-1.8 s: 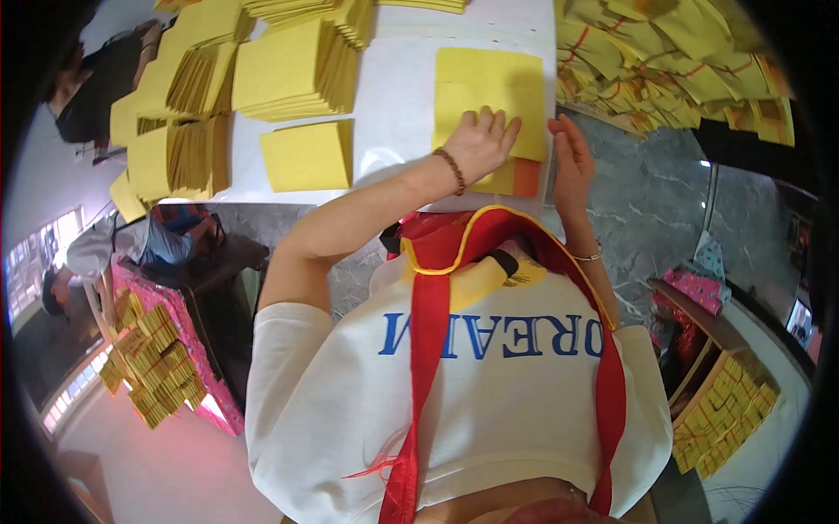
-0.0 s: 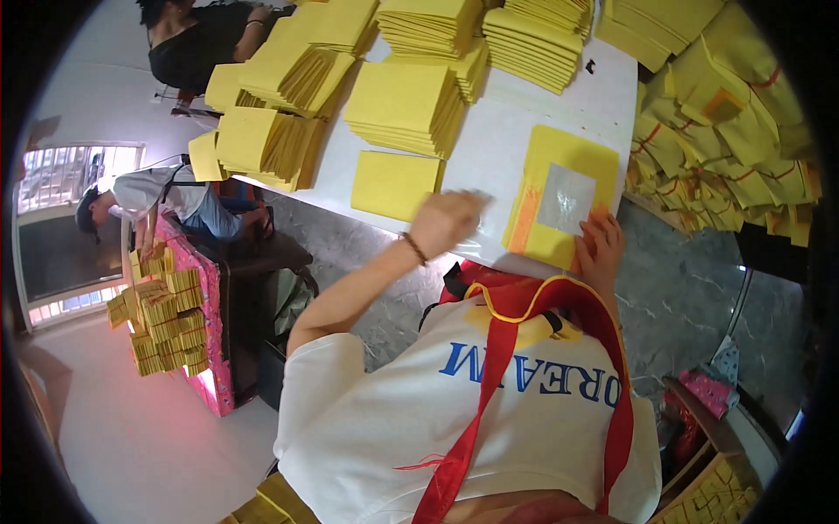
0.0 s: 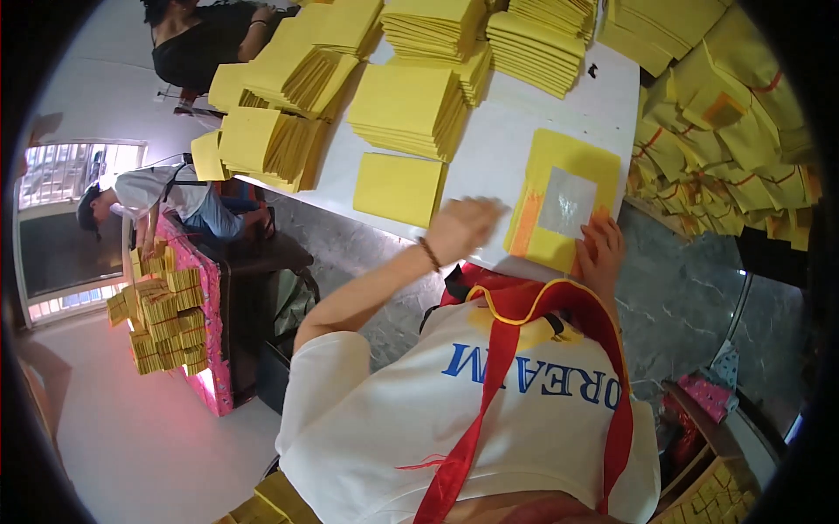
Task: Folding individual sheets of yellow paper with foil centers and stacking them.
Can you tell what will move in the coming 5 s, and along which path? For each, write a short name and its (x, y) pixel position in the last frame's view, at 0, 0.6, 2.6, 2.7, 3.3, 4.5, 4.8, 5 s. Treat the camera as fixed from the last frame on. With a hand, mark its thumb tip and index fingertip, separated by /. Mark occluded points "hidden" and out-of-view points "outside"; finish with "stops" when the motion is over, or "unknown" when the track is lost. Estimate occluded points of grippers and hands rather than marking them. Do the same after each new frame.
yellow paper sheet with foil center: (566, 202) (566, 203) (560, 218) (561, 217) (560, 214) (556, 203) stops
left hand: (484, 234)/(496, 214) (538, 263)/(557, 251) (524, 221)/(543, 201) (523, 218)/(543, 201) (520, 216)/(515, 214) (569, 237)/(581, 204) (561, 231)/(573, 203) (557, 212)/(567, 189)

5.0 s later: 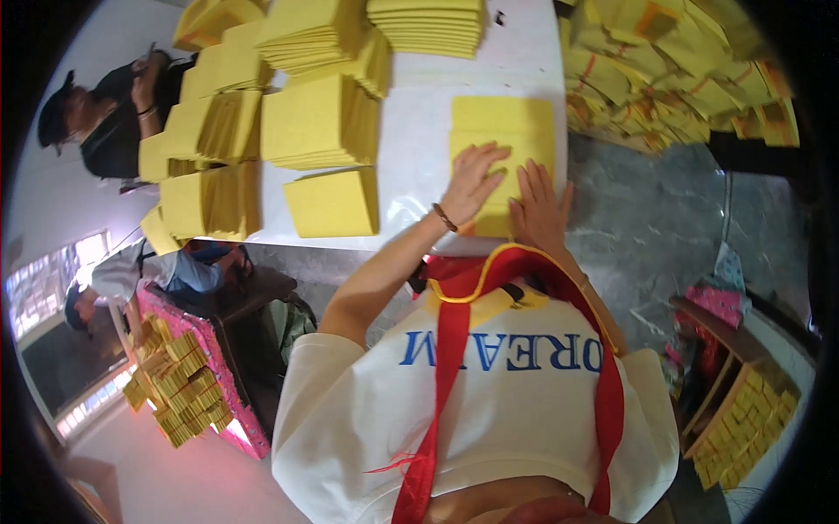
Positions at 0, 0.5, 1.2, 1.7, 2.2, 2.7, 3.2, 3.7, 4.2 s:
yellow paper sheet with foil center: (501, 165) (507, 168) (384, 237) (336, 205) (336, 202) (330, 204) stops
left hand: (501, 182)/(505, 154) (503, 213)/(512, 173) (378, 254)/(377, 233) (334, 221)/(337, 196) (329, 231)/(342, 197) (480, 241)/(490, 214) (488, 208)/(487, 200) (482, 188)/(477, 190) (478, 186)/(477, 192)
right hand: (511, 201)/(519, 170) (514, 203)/(525, 170) (579, 179)/(571, 157) (572, 183)/(559, 167) (564, 186)/(559, 171) (541, 199)/(540, 189) (560, 190)/(541, 188) (542, 206)/(542, 185) (545, 200)/(543, 183)

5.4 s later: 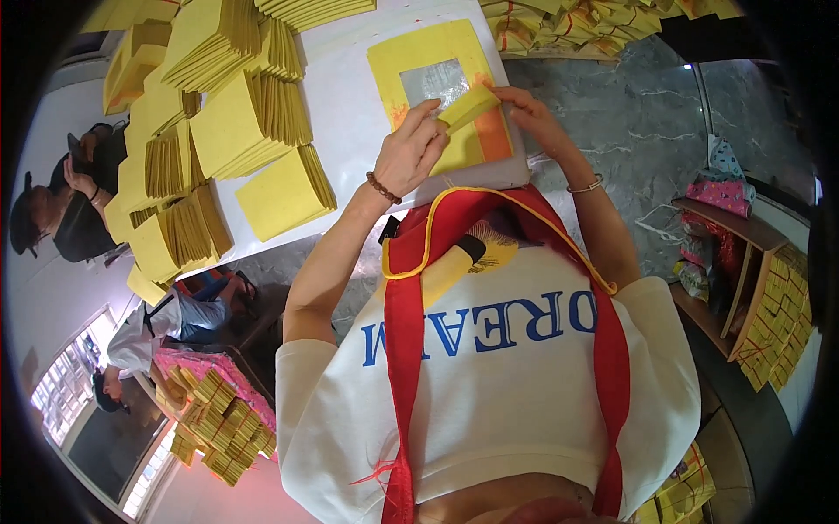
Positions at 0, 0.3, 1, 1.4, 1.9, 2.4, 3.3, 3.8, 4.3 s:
yellow paper sheet with foil center: (446, 101) (452, 118) (447, 120) (445, 100) (444, 97) (439, 97) (430, 98) (266, 206) (288, 198)
left hand: (447, 144)/(450, 129) (435, 162)/(428, 115) (419, 170)/(426, 150) (409, 114)/(404, 118) (413, 102)/(386, 83) (471, 124)/(462, 86) (438, 122)/(444, 82) (275, 223)/(271, 198) (308, 225)/(296, 190)
right hand: (501, 115)/(493, 100) (494, 120)/(493, 105) (500, 154)/(489, 137) (488, 114)/(487, 87) (487, 113)/(487, 85) (473, 115)/(472, 77) (519, 76)/(513, 55) (509, 83)/(498, 72) (511, 94)/(503, 84)

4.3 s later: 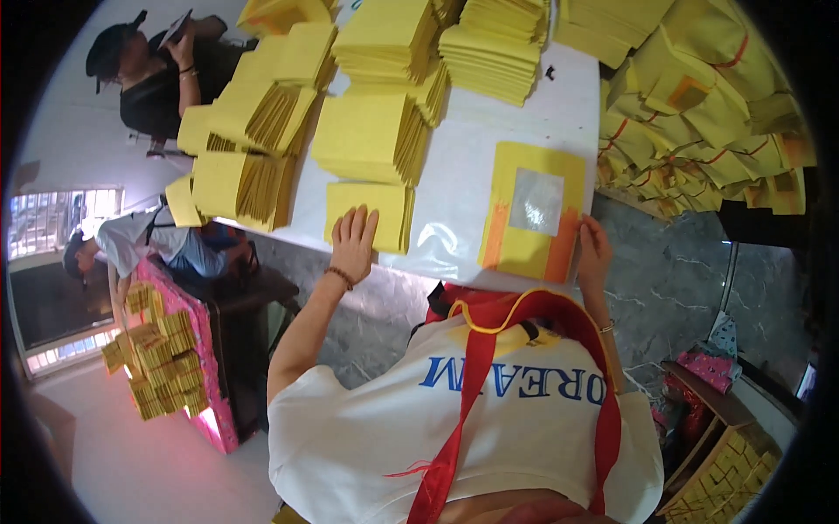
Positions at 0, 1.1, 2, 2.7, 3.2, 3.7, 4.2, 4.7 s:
yellow paper sheet with foil center: (535, 206) (532, 201) (530, 204) (532, 217) (528, 230) (526, 221) stops
left hand: (364, 247)/(373, 213) (510, 263)/(518, 250) (511, 236)/(508, 234) (509, 255)/(519, 230) (483, 255)/(492, 245) (492, 220)/(488, 213) (520, 223)/(518, 193) (532, 240)/(540, 212)
right hand: (584, 229)/(581, 217) (567, 230)/(564, 222) (567, 227)/(565, 219) (560, 240)/(561, 226) (559, 270)/(556, 260) (562, 232)/(571, 222) (559, 230)/(566, 220) (533, 231)/(545, 204)

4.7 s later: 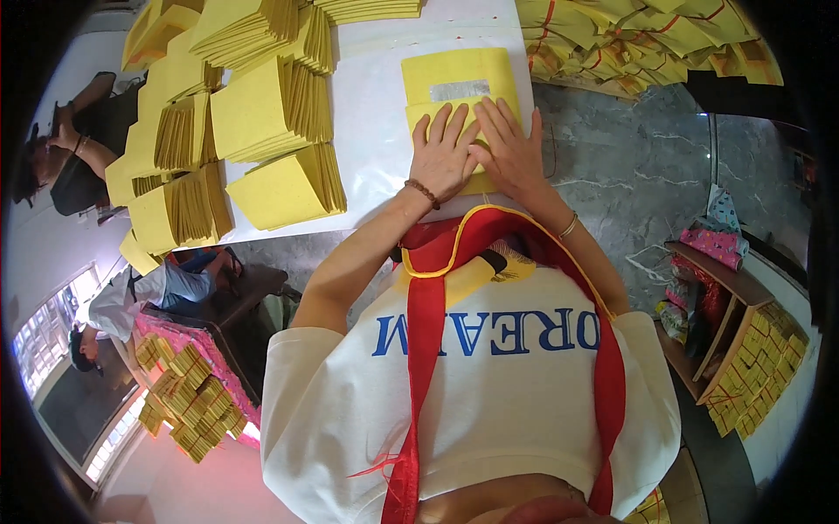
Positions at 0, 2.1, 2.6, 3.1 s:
yellow paper sheet with foil center: (465, 138) (300, 183) (282, 190) (280, 193)
left hand: (478, 154)/(476, 122) (299, 220)/(308, 180) (315, 217)/(316, 175) (451, 196)/(459, 173)

